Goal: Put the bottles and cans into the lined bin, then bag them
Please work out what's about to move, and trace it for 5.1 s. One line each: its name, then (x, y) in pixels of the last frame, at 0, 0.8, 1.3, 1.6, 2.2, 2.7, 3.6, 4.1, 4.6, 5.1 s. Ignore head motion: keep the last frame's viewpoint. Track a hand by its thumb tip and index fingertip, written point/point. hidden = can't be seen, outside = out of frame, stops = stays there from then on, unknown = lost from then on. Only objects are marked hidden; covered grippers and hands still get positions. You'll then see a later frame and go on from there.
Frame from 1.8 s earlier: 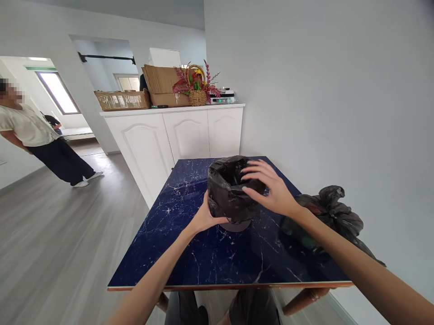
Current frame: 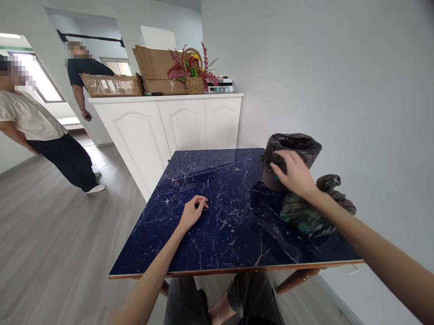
left hand: (206, 198)/(207, 202) (195, 231)/(196, 217) (193, 230)/(195, 219) stops
right hand: (273, 165)/(273, 152) (245, 230)/(245, 214) (246, 230)/(244, 214) (246, 229)/(245, 215) (246, 230)/(246, 216) stops

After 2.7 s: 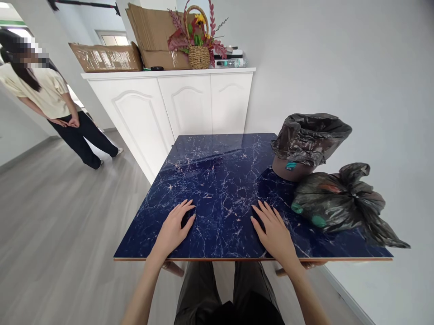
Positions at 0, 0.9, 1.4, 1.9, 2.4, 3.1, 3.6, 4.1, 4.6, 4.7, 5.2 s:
black garbage bag with tie handles: (336, 201) (336, 201) (336, 201) (336, 201) (336, 201) (336, 201) (336, 201) (324, 201) (273, 209) (259, 209) (214, 208)
right hand: (252, 220)/(252, 206) (253, 222)/(252, 207) (253, 221)/(252, 207) (253, 221)/(252, 207) (253, 221)/(252, 208) (254, 222)/(252, 208) (304, 214)/(304, 203) (334, 206)/(344, 196) (278, 219)/(281, 212) (264, 218)/(266, 212) (220, 229)/(221, 210)

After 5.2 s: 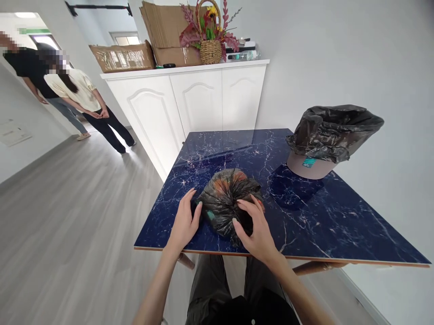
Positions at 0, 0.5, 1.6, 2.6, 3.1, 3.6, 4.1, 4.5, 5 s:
black garbage bag with tie handles: (229, 200) (233, 203) (223, 200) (233, 208) (222, 201) (226, 205) (230, 206) (235, 211) (237, 212)
left hand: (200, 205)/(197, 191) (220, 211)/(226, 198) (190, 173)/(190, 174) (204, 176)/(201, 167) (205, 208)/(210, 202) (208, 215)/(200, 225) (215, 228)/(213, 232) (216, 227)/(211, 226) (224, 225)/(219, 221)
right hand: (235, 221)/(236, 203) (246, 215)/(239, 205) (244, 216)/(250, 223) (281, 266)/(272, 249) (234, 219)/(215, 200) (240, 232)/(230, 201) (244, 235)/(244, 206) (252, 224)/(256, 206) (264, 213)/(262, 200)

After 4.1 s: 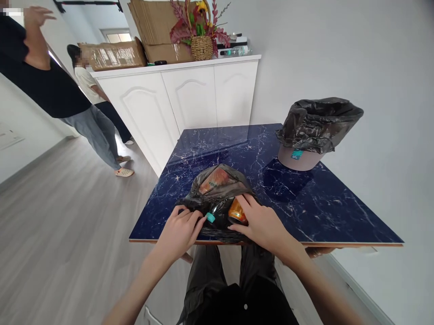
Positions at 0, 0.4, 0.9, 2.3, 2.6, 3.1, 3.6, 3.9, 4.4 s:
black garbage bag with tie handles: (220, 199) (224, 203) (226, 203) (222, 212) stops
clear water bottle with teal cap: (215, 211) (215, 211) (216, 212) (154, 172) (160, 164) (159, 173) (159, 173) (177, 189) (162, 186)
left hand: (204, 218)/(202, 223) (206, 218)/(202, 218) (213, 216)/(209, 213) (161, 165)/(145, 159) (175, 172)/(162, 169) (181, 196)/(186, 192) (165, 207)/(155, 192) (171, 207)/(162, 191) (155, 184)/(137, 175)
right hand: (233, 225)/(233, 198) (239, 214)/(244, 197) (250, 203)/(250, 192) (252, 203)/(253, 195) stops

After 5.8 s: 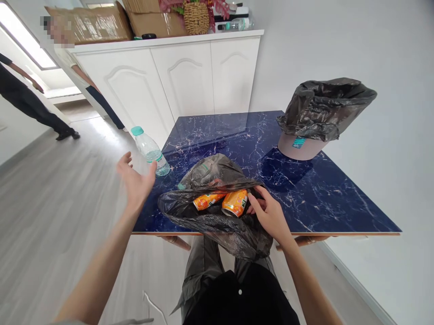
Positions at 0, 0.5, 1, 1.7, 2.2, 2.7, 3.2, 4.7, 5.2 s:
black garbage bag with tie handles: (217, 205) (221, 206) (222, 207) (216, 204) (216, 202) (216, 195) (217, 198) (213, 205) (218, 204)
orange soda can: (209, 200) (209, 200) (207, 195) (132, 183) (148, 171) (152, 168) stops
orange soda can: (235, 202) (235, 202) (235, 202) (235, 202) (235, 202) (235, 202) (228, 203) (141, 186) (141, 186)
left hand: (158, 164)/(133, 153) (205, 210)/(203, 190) (208, 206)/(200, 189) (138, 176)/(123, 173) (156, 167)/(141, 164) (226, 221)/(230, 205) (229, 214)/(223, 189) (143, 186)/(109, 176) (202, 202)/(208, 188)
right hand: (249, 196)/(249, 188) (249, 196)/(249, 188) (249, 196)/(248, 187) (249, 197)/(248, 187) (249, 196)/(249, 186) (248, 196)/(248, 186) (247, 196)/(244, 192) (247, 198)/(244, 193) (247, 198)/(250, 179)

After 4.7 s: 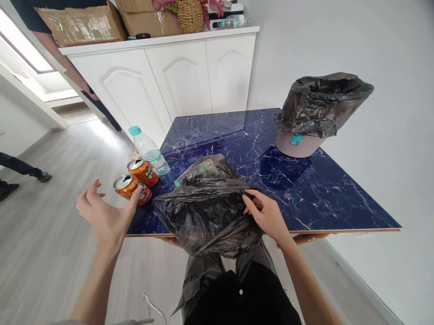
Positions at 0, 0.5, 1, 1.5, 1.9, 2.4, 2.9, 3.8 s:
black garbage bag with tie handles: (210, 206) (215, 205) (210, 187) (212, 191) (213, 191) (224, 201) (247, 193) (245, 193)
clear water bottle with teal cap: hidden hidden hidden (187, 187) (189, 185) (183, 200) (117, 141) (169, 144)
left hand: (139, 189)/(103, 180) (198, 203)/(204, 190) (178, 180)/(172, 181) (189, 194)/(175, 188) (189, 189)/(182, 186) (155, 204)/(162, 184) (55, 127)/(69, 108) (163, 115)/(161, 116)
right hand: (244, 198)/(241, 194) (244, 198)/(248, 179) (243, 200)/(245, 183) (243, 199)/(246, 183) (244, 198)/(246, 182) (252, 192)/(260, 177) (280, 186)/(288, 176) (275, 189)/(278, 179)

